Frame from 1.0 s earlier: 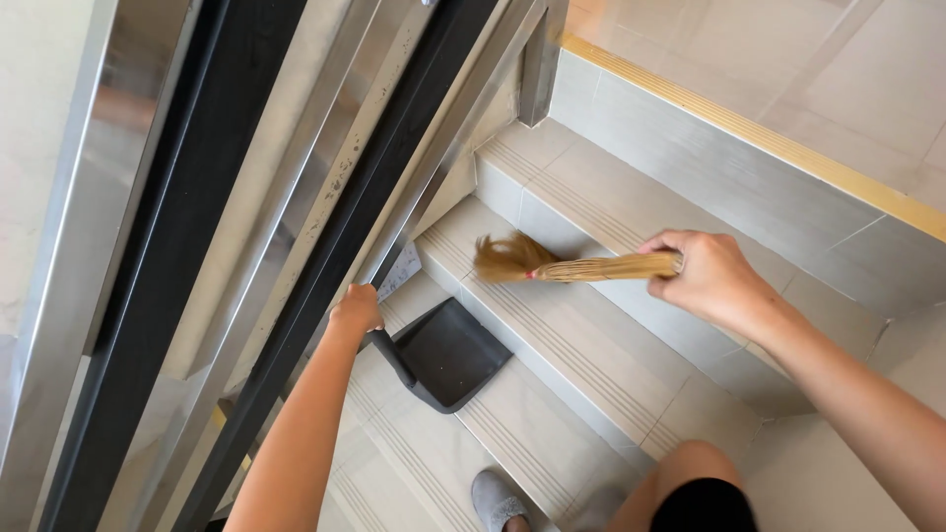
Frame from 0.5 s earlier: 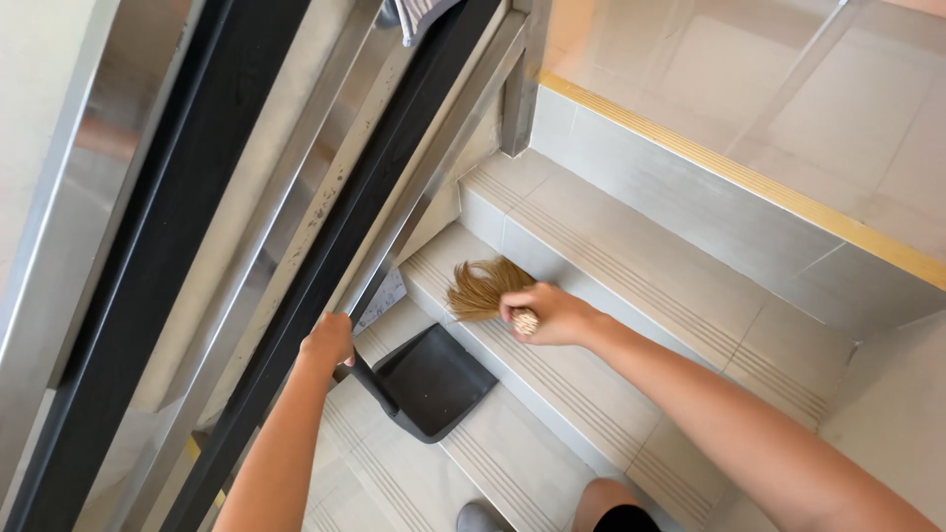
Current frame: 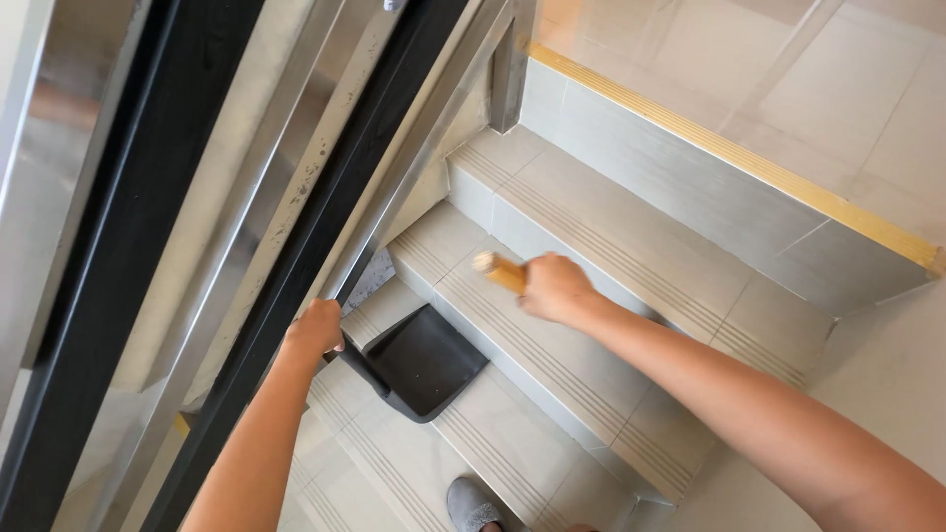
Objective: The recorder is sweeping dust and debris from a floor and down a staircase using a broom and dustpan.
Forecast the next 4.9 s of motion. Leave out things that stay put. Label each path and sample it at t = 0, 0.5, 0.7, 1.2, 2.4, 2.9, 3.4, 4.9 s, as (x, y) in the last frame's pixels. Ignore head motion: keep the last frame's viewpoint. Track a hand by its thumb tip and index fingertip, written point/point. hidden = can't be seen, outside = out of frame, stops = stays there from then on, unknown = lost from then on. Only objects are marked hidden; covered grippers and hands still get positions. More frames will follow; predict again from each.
straw broom: (554, 291) (499, 291) (486, 256) (623, 366) (536, 312) (421, 307) (469, 376) (451, 340)
black long-handled dustpan: (420, 365) (417, 363) (418, 364) (424, 367) (420, 378) (338, 485) (366, 473) (359, 446)
left hand: (336, 350)/(333, 325) (341, 346)/(337, 318) (337, 345)/(332, 319) (351, 340)/(348, 318) (330, 374)/(318, 350) (215, 411)/(220, 409) (254, 445)/(252, 438) (276, 448)/(275, 443)
right hand: (528, 302)/(523, 284) (495, 249)/(495, 244) (505, 221)/(505, 214) (548, 272)/(559, 264) (474, 309)/(487, 288) (436, 312)/(438, 296) (478, 318)/(472, 316) (488, 316)/(487, 309)

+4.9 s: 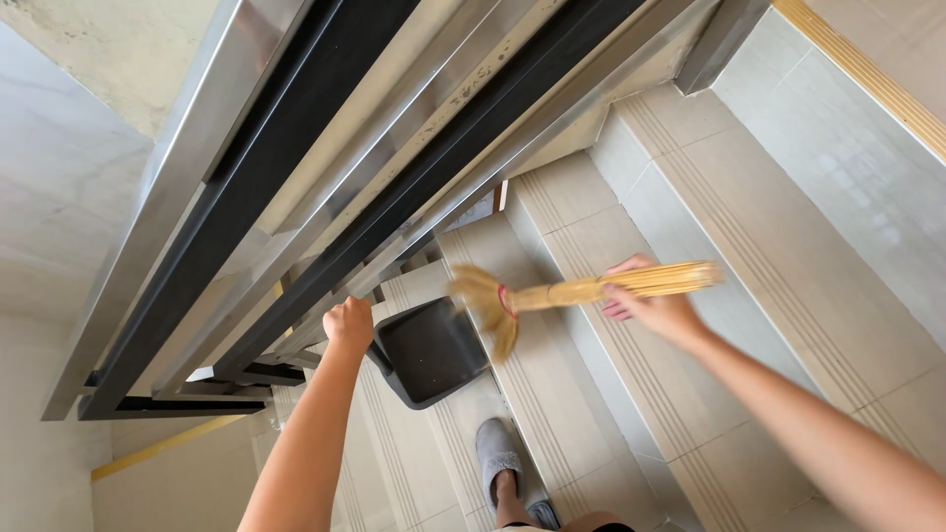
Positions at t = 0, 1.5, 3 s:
straw broom: (559, 294) (487, 307) (441, 280)
black long-handled dustpan: (427, 353) (327, 410) (338, 405)
left hand: (360, 324)/(360, 320) (257, 459)/(252, 455) (235, 460)/(219, 458)
right hand: (609, 285)/(609, 278) (523, 349)/(510, 311) (492, 309)/(481, 286)

